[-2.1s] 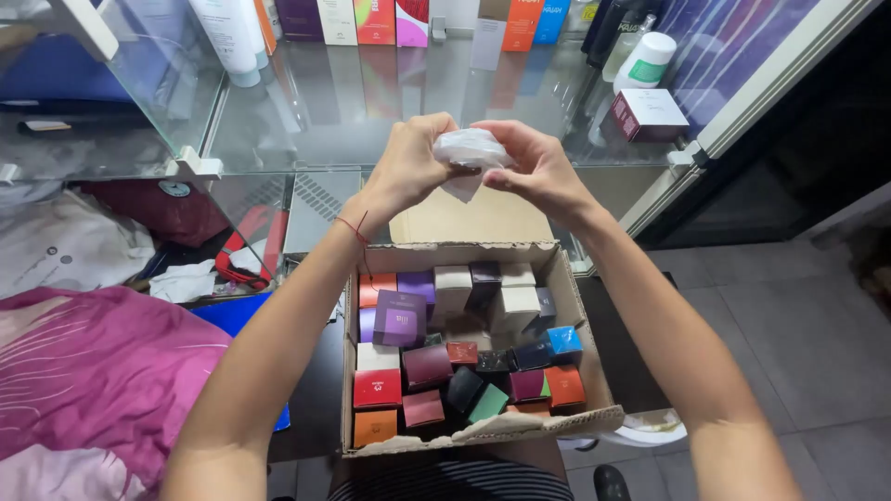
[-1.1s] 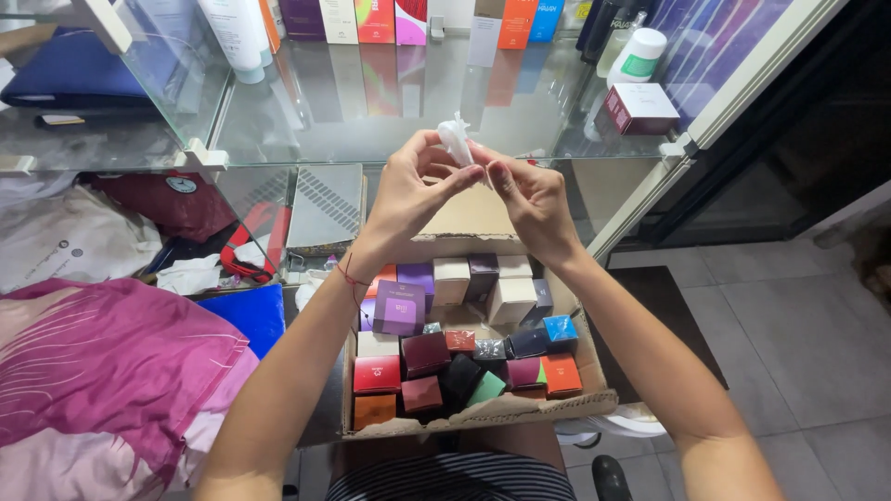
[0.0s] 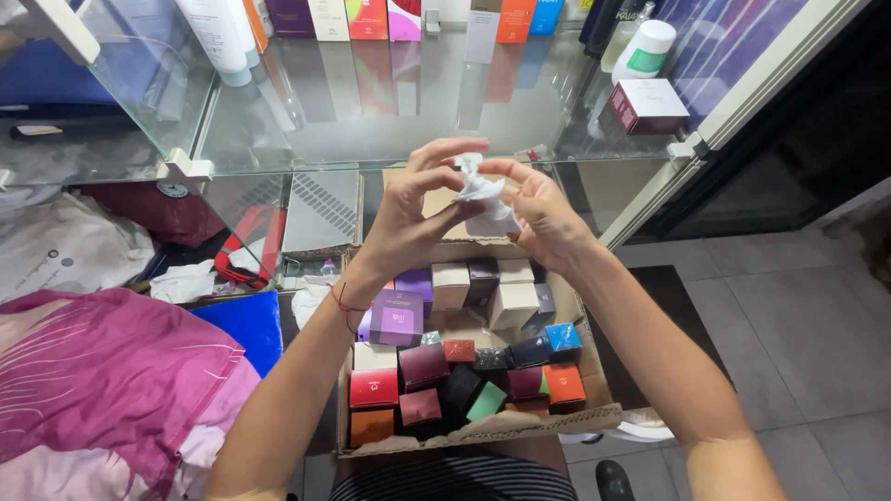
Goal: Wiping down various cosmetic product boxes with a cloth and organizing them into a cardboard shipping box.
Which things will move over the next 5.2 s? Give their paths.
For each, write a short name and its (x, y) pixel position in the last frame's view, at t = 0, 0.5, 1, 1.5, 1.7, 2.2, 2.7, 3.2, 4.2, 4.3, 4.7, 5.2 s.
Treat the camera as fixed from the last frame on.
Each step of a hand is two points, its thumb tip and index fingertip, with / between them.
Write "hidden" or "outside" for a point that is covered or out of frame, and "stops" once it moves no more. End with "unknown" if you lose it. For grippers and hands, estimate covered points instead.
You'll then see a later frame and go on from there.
white cleaning wipe: (483, 196) (521, 187) (542, 153) (534, 130) (515, 112) (462, 63) (415, 26) (415, 43) outside outside (396, 53) outside
light blue and white carton: (562, 341) (562, 341) (557, 297) (549, 241) (502, 144) (428, 44) (416, 23) (427, 27) (441, 34) (436, 36) outside (427, 37)
left hand: (488, 202)/(476, 203) (493, 190)/(491, 155) (555, 348)/(569, 330) (552, 237)/(554, 184) (511, 127)/(483, 66) outside/(460, 3) outside outside/(434, 14) (459, 17)/(460, 11) (448, 8)/(449, 14) outside outside/(467, 31)
right hand: (490, 192)/(483, 168) (517, 191)/(522, 159) (546, 158)/(562, 106) (553, 140)/(534, 126) (536, 153)/(492, 136) (469, 45)/(439, 35) (450, 39)/(422, 35) (447, 70)/(412, 67) (472, 0)/outside outside (425, 86)/(400, 74) (462, 32)/(438, 3)

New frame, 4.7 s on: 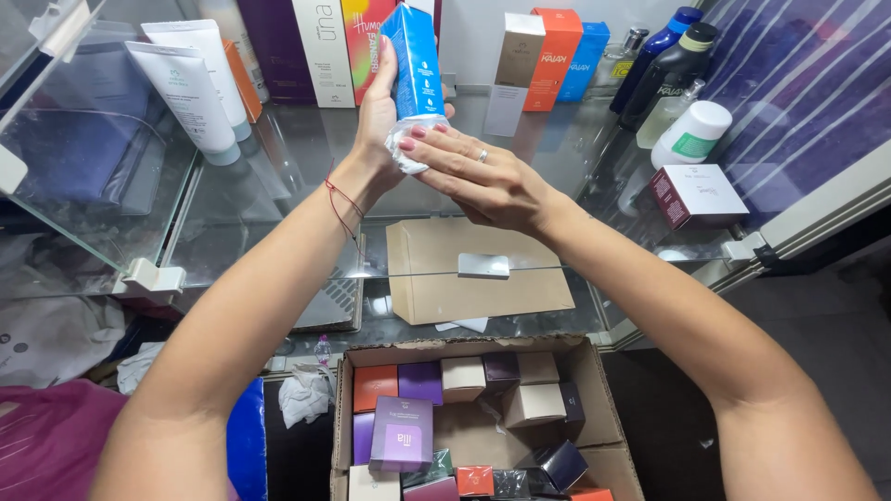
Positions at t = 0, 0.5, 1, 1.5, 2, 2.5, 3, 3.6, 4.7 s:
white cleaning wipe: (409, 145) (466, 64) (428, 114) (457, 75) (483, 53) (444, 83) (451, 105) (475, 157) (494, 134)
light blue and white carton: (416, 77) (448, 133) (429, 83) (457, 121) (466, 137) (433, 97) (392, 72) (468, 99) (440, 76)
left hand: (382, 40)/(435, 59) (430, 62)/(491, 113) (414, 42)/(457, 59) (431, 56)/(496, 85) (488, 112)/(478, 109) (404, 47)/(471, 65) (354, 38)/(385, 25) (476, 111)/(456, 58) (451, 104)/(422, 55)
right hand: (442, 182)/(414, 168) (486, 118)/(460, 90) (465, 160)/(432, 140) (488, 126)/(451, 100) (501, 87)/(489, 61) (473, 127)/(439, 106) (483, 123)/(453, 100) (457, 130)/(443, 132) (482, 106)/(509, 86)

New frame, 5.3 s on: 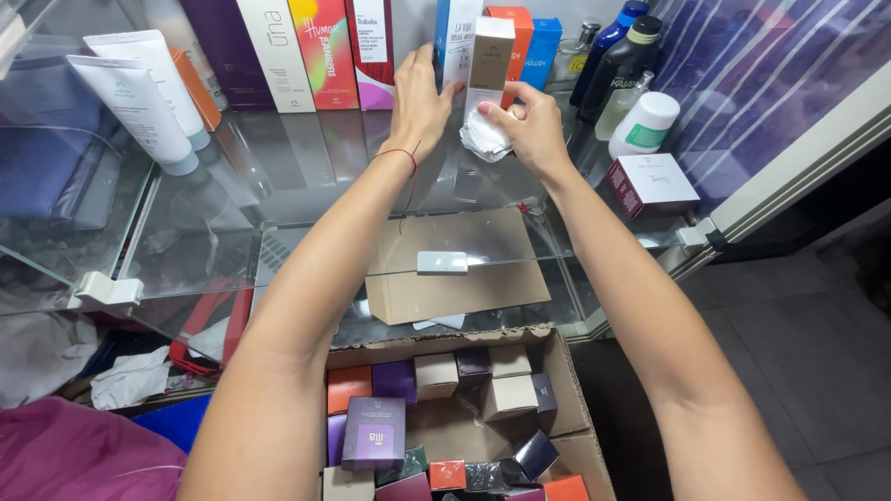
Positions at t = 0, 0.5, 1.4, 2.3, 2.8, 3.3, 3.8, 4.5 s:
light blue and white carton: (457, 42) (462, 42) (438, 36) stops
brown and white carton: (489, 67) (485, 62) (471, 60) (466, 89) stops
orange cellophane-wrapped carton: (447, 476) (447, 476) (447, 476) (447, 476) (447, 476) (449, 446) (440, 303) (403, 155)
left hand: (460, 82)/(440, 48) (459, 76)/(442, 86) (423, 109)/(431, 116) (432, 157)/(445, 137) (481, 412)/(472, 399) (452, 435)/(461, 415) (441, 247)/(450, 194) (427, 158)/(413, 134)
right hand: (480, 105)/(489, 88) (466, 113)/(476, 103) (458, 108)/(486, 109) (495, 141)/(497, 142) (507, 143)/(495, 139) (513, 147)/(489, 111) (508, 149)/(512, 131) (500, 145)/(479, 140)

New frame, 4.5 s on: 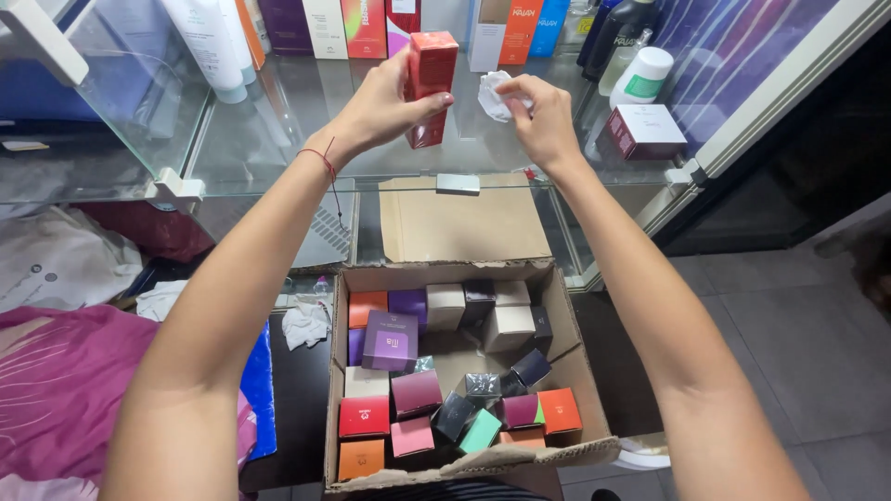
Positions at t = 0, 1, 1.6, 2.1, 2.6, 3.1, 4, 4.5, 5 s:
white cleaning wipe: (497, 95) (420, 58) (450, 1) (462, 3) (413, 50) (445, 15) (428, 23) outside (429, 44)
orange cellophane-wrapped carton: (430, 89) (429, 44) (450, 69) (448, 60) (419, 8) (431, 56) (437, 40) (444, 52) (395, 12)
left hand: (449, 100)/(437, 79) (372, 2)/(455, 51) (474, 60)/(469, 65) (459, 43)/(468, 47) outside/(439, 27) outside/(463, 41) (408, 3)/(472, 26) (450, 30)/(453, 45) outside/(391, 5)
right hand: (514, 99)/(495, 93) (448, 78)/(420, 70) (478, 30)/outside (484, 19)/(475, 6) (436, 82)/(412, 71) (477, 51)/(439, 30) (450, 63)/(423, 47) (485, 25)/outside (446, 74)/(429, 46)

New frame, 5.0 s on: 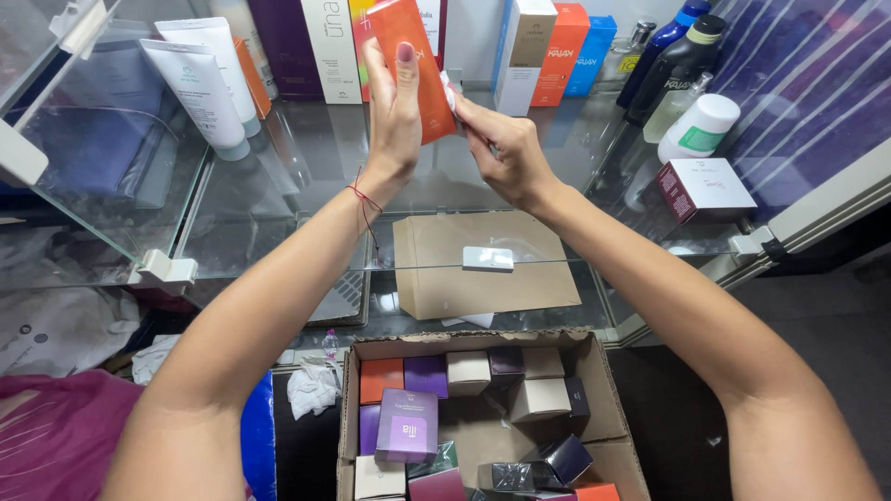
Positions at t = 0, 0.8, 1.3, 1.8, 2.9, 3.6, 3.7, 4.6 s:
white cleaning wipe: (450, 95) (464, 145) (474, 136) (479, 154) (486, 176) stops
orange cellophane-wrapped carton: (414, 72) (464, 70) (448, 68) (454, 89) (516, 83) (534, 72) (535, 72) (530, 145)
left hand: (403, 46)/(408, 55) (471, 87)/(454, 62) (459, 78)/(439, 59) (470, 82)/(444, 69) (482, 112)/(457, 90) (481, 118)/(463, 103) (481, 117)/(466, 109) (488, 295)/(474, 229)
right hand: (468, 125)/(450, 97) (477, 142)/(471, 139) (495, 136)/(479, 128) (481, 125)/(481, 144) (486, 115)/(534, 95) (500, 105)/(551, 85) (498, 104)/(551, 84) (509, 193)/(497, 177)

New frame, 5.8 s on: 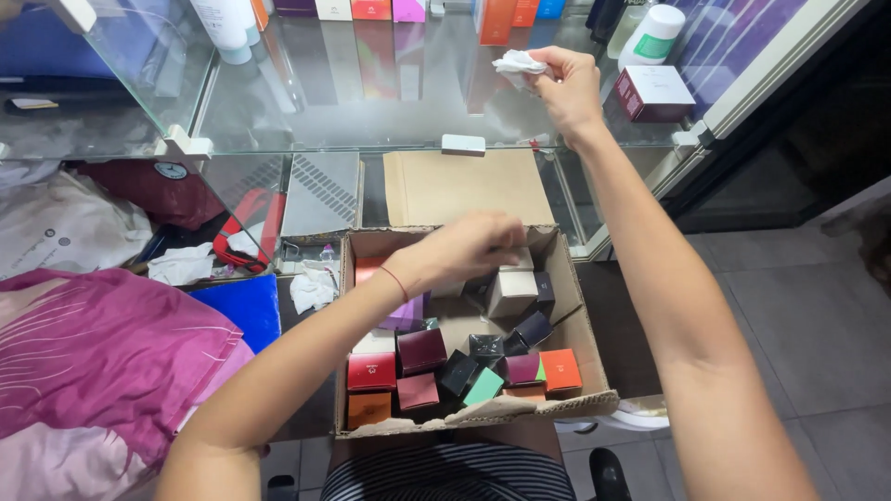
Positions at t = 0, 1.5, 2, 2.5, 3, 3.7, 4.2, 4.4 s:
white cleaning wipe: (518, 67) (505, 80) (498, 80) (491, 81) stops
dark navy carton: (529, 333) (435, 29) (450, 5) (448, 21) (444, 21) (441, 15) (442, 23) (416, 6)
left hand: (521, 261)/(515, 253) (436, 57)/outside (463, 20)/outside (469, 48)/outside (460, 46)/outside (459, 51)/outside (462, 52)/outside (438, 34)/outside
right hand: (519, 69)/(515, 58) (482, 90)/(486, 52) (445, 30)/outside (460, 5)/(448, 5) (462, 7)/(452, 5) (488, 15)/(463, 13) (464, 29)/(459, 26) outside

